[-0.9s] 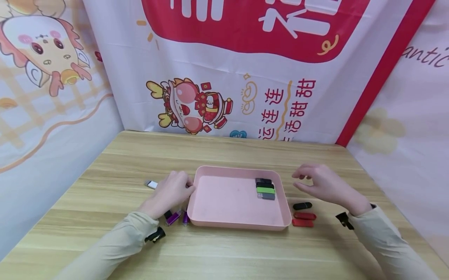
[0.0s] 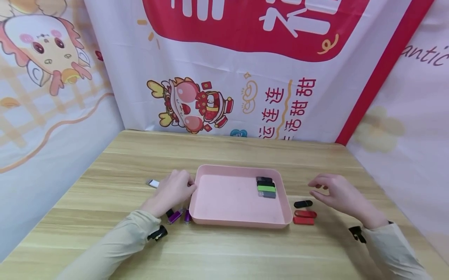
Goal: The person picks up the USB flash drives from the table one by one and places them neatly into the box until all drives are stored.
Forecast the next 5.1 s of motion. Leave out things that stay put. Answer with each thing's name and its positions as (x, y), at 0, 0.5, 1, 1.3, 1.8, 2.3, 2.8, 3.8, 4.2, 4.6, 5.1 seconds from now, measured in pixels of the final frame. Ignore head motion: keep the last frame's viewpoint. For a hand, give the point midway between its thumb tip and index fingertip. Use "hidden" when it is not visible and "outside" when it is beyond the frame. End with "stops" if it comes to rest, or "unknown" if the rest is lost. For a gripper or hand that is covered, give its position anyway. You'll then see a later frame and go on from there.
black rounded USB flash drive: (303, 204) (303, 204) (303, 204) (303, 204) (303, 204) (302, 203) (302, 203) (300, 200) (300, 197) (302, 191) (300, 178)
right hand: (305, 191) (306, 193) (305, 196) (303, 198) (304, 198) (302, 200) (302, 202) (301, 200) (301, 198) (301, 193) (300, 180)

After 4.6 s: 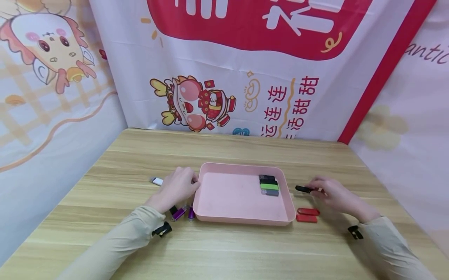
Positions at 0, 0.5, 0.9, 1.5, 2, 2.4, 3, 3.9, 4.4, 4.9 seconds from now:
black rounded USB flash drive: (304, 189) (303, 176) (293, 175) (275, 192) (270, 194) (270, 196) stops
right hand: (304, 191) (303, 178) (293, 179) (276, 194) (270, 195) (270, 199) (270, 199) (281, 184) (299, 179) (310, 188)

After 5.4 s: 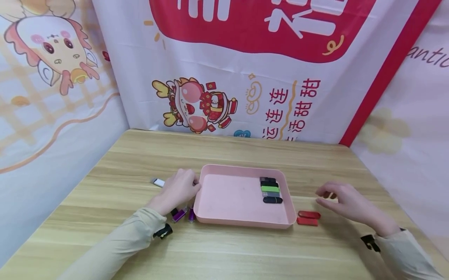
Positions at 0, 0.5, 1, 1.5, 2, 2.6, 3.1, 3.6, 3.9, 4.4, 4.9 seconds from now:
right hand: (313, 199) (308, 206) (307, 209) stops

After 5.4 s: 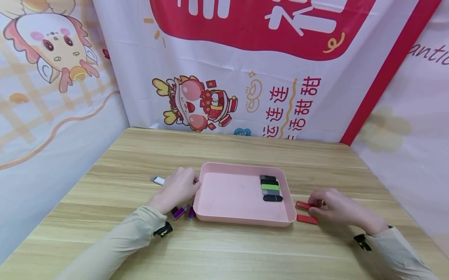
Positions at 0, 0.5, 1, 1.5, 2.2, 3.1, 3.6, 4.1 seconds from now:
red rounded USB flash drive: (304, 205) (306, 200) (307, 188) (303, 186) (283, 192) (273, 200) stops
right hand: (305, 209) (306, 204) (308, 194) (303, 191) (282, 197) (272, 204) stops

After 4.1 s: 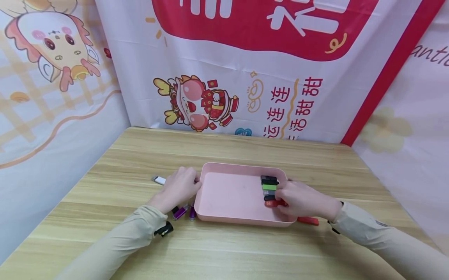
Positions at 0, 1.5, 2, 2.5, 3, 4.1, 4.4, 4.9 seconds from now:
right hand: (274, 206) (285, 193) (296, 194) (305, 201) (304, 206) (305, 219) stops

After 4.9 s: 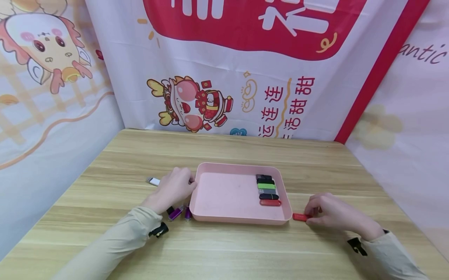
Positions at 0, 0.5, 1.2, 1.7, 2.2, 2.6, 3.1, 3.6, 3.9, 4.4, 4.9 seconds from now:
red rectangular USB flash drive: (302, 217) (301, 218) (302, 217) (302, 216) (304, 213) (304, 210) (308, 201) (305, 193) (304, 191) (293, 186) (285, 191)
right hand: (302, 219) (302, 220) (302, 218) (303, 218) (305, 216) (305, 212) (308, 204) (305, 197) (304, 194) (293, 191) (284, 196)

